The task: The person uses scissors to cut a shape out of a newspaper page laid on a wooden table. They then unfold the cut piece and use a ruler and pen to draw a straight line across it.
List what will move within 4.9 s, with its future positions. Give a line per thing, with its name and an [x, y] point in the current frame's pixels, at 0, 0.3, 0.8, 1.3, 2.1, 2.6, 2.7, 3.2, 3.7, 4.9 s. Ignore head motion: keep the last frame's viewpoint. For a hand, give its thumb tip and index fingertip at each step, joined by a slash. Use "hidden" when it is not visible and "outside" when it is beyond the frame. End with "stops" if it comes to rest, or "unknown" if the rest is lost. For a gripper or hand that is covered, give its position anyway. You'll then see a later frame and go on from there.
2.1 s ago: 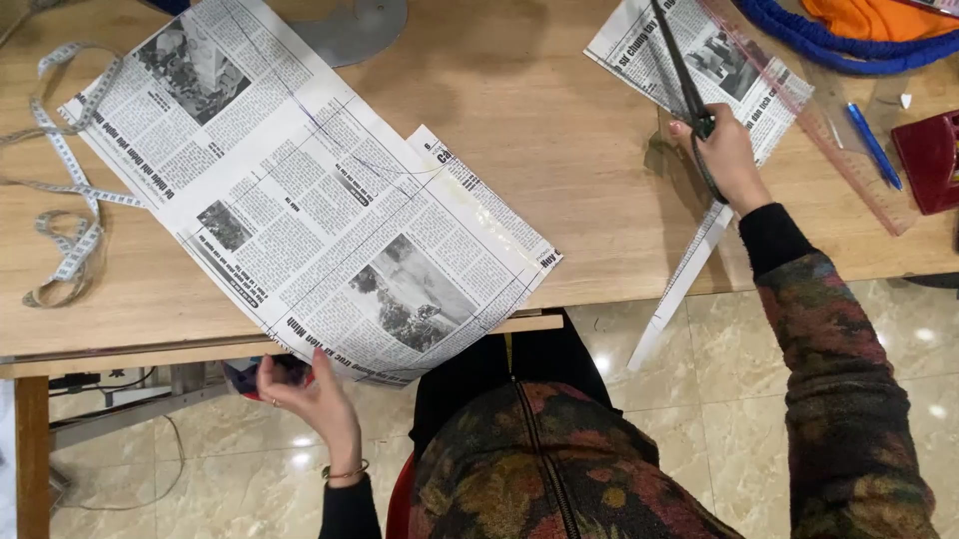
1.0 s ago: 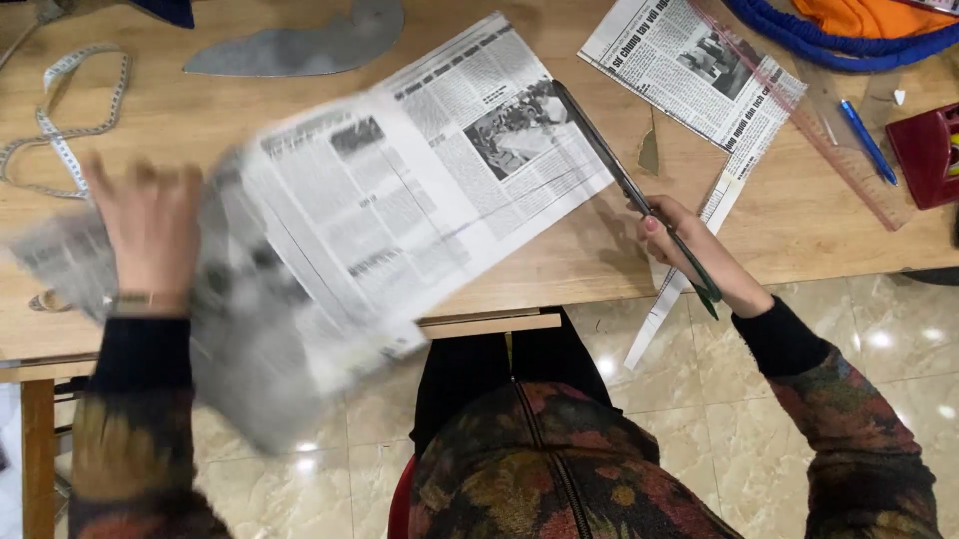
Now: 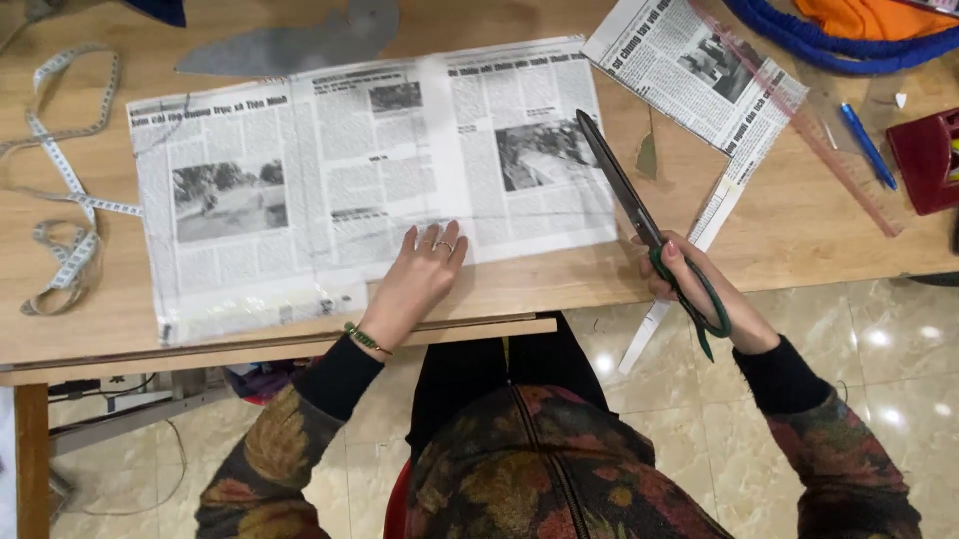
large green-handled scissors: [649, 232] [647, 235] [653, 237] [665, 281] [668, 353] [591, 332] [590, 331] [583, 332] [586, 336] [530, 305]
newspaper page with drawn pattern: [367, 187] [348, 164] [337, 155] [365, 181] [332, 169] [328, 173] [329, 174] [331, 174] [330, 176] [351, 189]
left hand: [446, 261]/[462, 242] [438, 253]/[440, 228] [464, 219]/[470, 212] [439, 307]/[434, 308] [488, 345]/[488, 310] [489, 331]/[493, 302] [490, 332]/[494, 302] [490, 332]/[494, 302] [490, 333]/[495, 303] [515, 344]/[526, 322]
right hand: [667, 236]/[633, 244] [670, 238]/[633, 247] [674, 242]/[636, 244] [695, 277]/[644, 292] [717, 359]/[669, 401] [624, 342]/[580, 324] [618, 345]/[576, 325] [604, 347]/[568, 328] [600, 346]/[574, 326] [545, 313]/[541, 333]

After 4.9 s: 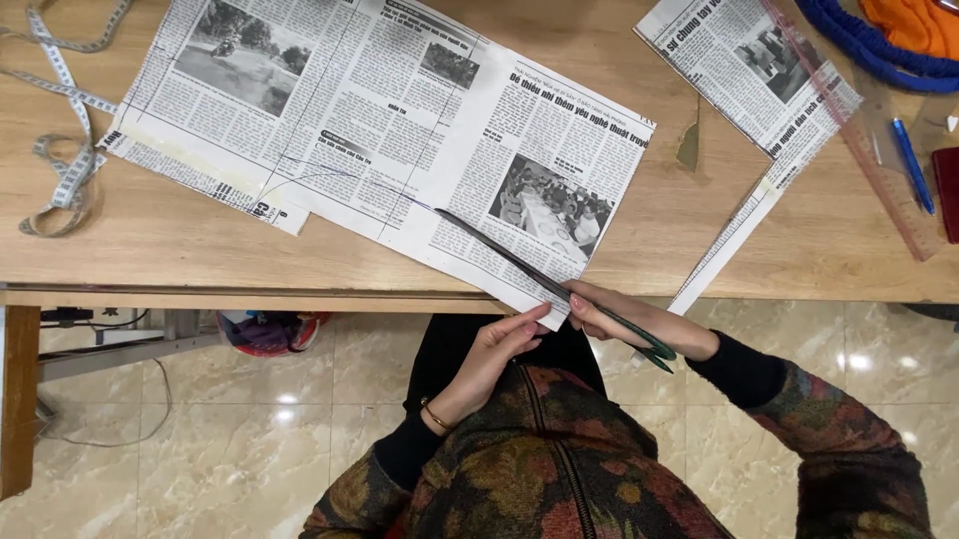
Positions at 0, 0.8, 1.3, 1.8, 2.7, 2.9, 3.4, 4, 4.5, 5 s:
large green-handled scissors: [554, 287] [582, 320] [566, 304] [570, 309] [578, 319] [563, 311] [557, 306] [555, 294] [551, 285] [564, 300]
newspaper page with drawn pattern: [384, 142] [415, 168] [412, 167] [428, 171] [464, 178] [467, 182] [464, 180] [467, 182] [472, 184] [499, 193]
left hand: [535, 324]/[546, 304] [427, 254]/[394, 226] [431, 253]/[396, 229] [444, 261]/[413, 234] [468, 275]/[440, 242] [470, 275]/[438, 243] [470, 276]/[425, 240] [450, 259]/[399, 227] [452, 259]/[402, 223] [471, 274]/[427, 230]
right hand: [571, 297]/[561, 317] [598, 330]/[574, 329] [571, 314]/[560, 311] [579, 321]/[567, 324] [591, 326]/[570, 328] [573, 316]/[552, 317] [569, 314]/[551, 318] [565, 303]/[555, 302] [553, 290]/[542, 297] [573, 306]/[557, 316]

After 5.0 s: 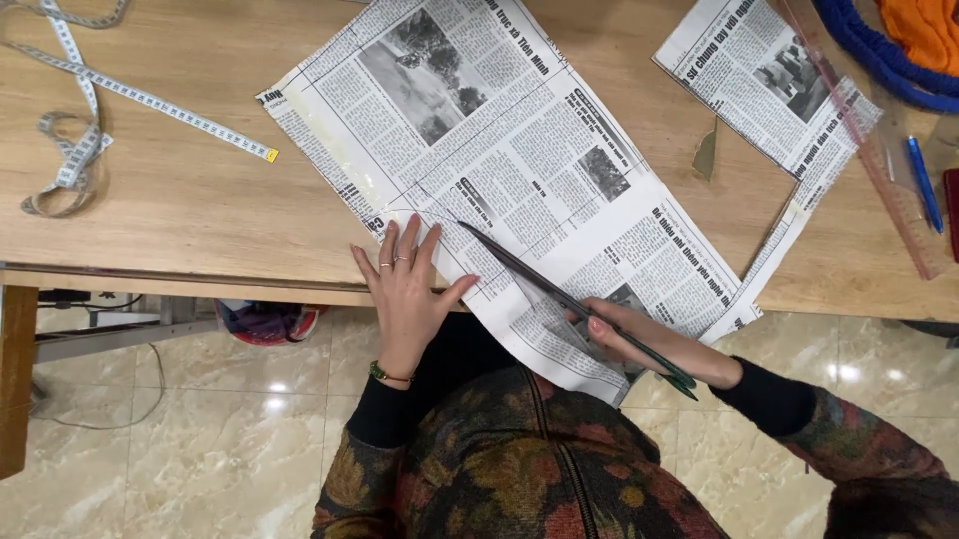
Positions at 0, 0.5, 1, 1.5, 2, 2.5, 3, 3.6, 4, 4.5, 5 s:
newspaper page with drawn pattern: [512, 195] [513, 195] [530, 206] [528, 206] [535, 209] [538, 210] [544, 213] [545, 218] [546, 221] [558, 228] [559, 229]
left hand: [481, 276]/[438, 229] [482, 276]/[436, 226] [490, 299]/[454, 241] [487, 293]/[452, 238] [466, 269]/[424, 223] [471, 274]/[422, 215] [476, 280]/[430, 215] [472, 272]/[430, 203] [472, 274]/[433, 201] [475, 272]/[440, 199] [474, 275]/[446, 197]
right hand: [586, 315]/[566, 322] [577, 296]/[561, 299] [597, 317]/[577, 316] [578, 299]/[563, 294] [591, 319]/[572, 308] [583, 297]/[567, 294] [586, 300]/[570, 300] [589, 307]/[566, 310] [590, 301]/[569, 308] [592, 313]/[568, 316] [587, 303]/[568, 312]

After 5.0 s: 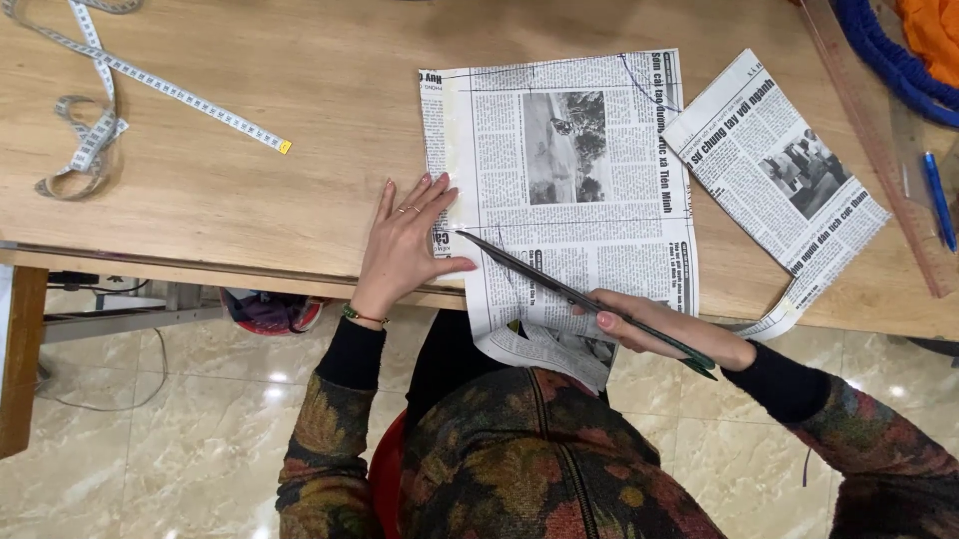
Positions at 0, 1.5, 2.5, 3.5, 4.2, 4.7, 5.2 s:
large green-handled scissors: [584, 301] [585, 285] [593, 271] [582, 249] [582, 247] [584, 250] [574, 256]
left hand: [482, 272]/[457, 193] [480, 269]/[459, 187] [480, 262]/[457, 188] [480, 267]/[456, 186] [481, 268]/[457, 184] [481, 269]/[450, 176] [462, 267]/[429, 250]
right hand: [595, 304]/[575, 313] [592, 291]/[574, 287] [607, 279]/[586, 288] [594, 259]/[581, 274] [596, 248]/[592, 275] [599, 246]/[577, 266] [590, 242]/[565, 271]

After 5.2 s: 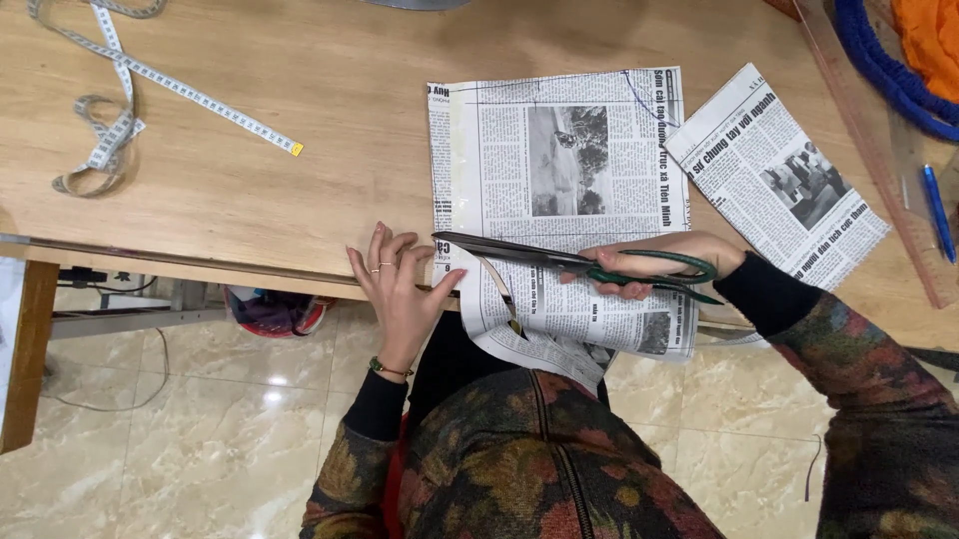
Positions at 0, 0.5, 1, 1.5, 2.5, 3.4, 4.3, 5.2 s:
large green-handled scissors: [577, 264] [568, 260] [564, 264] [614, 211] [900, 159] [815, 139] [693, 350] [679, 332]
newspaper page with drawn pattern: [569, 235] [568, 234] [568, 227] [568, 227] [557, 206] [375, 170] [440, 219] [439, 215]
curved newspaper strip: hidden hidden [489, 330] [562, 306] [939, 188] [916, 179] stops
left hand: [466, 272]/[433, 256] [467, 275]/[433, 254] [456, 266]/[434, 262] [571, 288]/[556, 266] [500, 295]/[509, 279] [496, 227]/[498, 191] [538, 300]/[538, 257] [575, 267]/[541, 244]
right hand: [593, 249]/[568, 278] [582, 270]/[559, 275] [571, 284]/[568, 283] [585, 279]/[588, 260] [841, 171]/[872, 173] [791, 158]/[803, 148] [737, 366]/[676, 391] [693, 339]/[646, 335]

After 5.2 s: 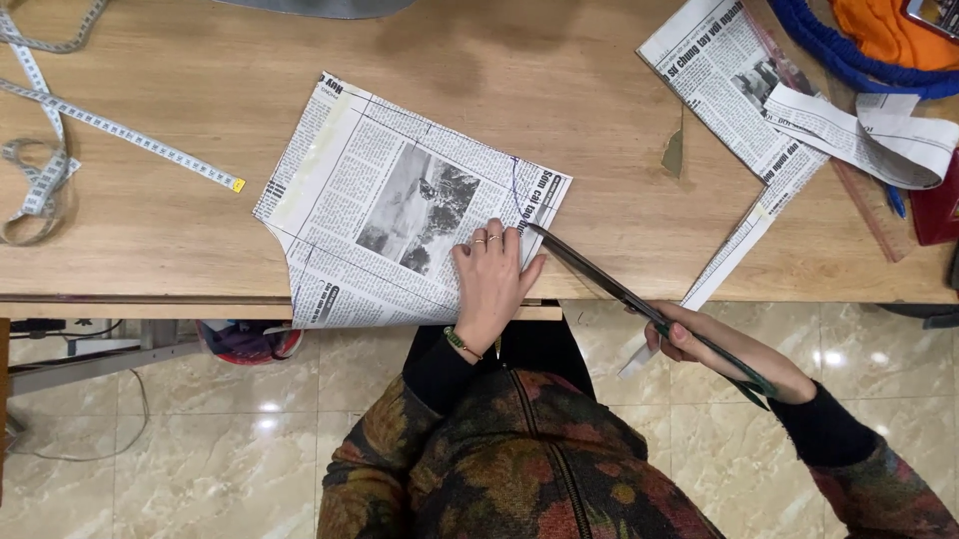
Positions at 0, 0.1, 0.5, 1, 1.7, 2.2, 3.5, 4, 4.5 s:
large green-handled scissors: [652, 314] [652, 314] [651, 314] [642, 322] [621, 319] [616, 308] [592, 293] [590, 297] [619, 328]
newspaper page with drawn pattern: [402, 225] [402, 224] [401, 224] [403, 225] [402, 233] [402, 240] [401, 258] [403, 262] [432, 279]
left hand: [546, 261]/[510, 242] [544, 259]/[510, 243] [540, 258]/[509, 243] [535, 253]/[509, 243] [526, 243]/[511, 241] [522, 239]/[516, 248] [526, 236]/[522, 254] [527, 237]/[528, 257] [562, 263]/[564, 279]
right hand: [665, 320]/[621, 321] [664, 322]/[622, 322] [661, 313]/[625, 328] [656, 319]/[618, 333] [635, 319]/[596, 318] [624, 305]/[589, 316] [603, 293]/[581, 312] [599, 295]/[579, 319] [627, 327]/[604, 355]

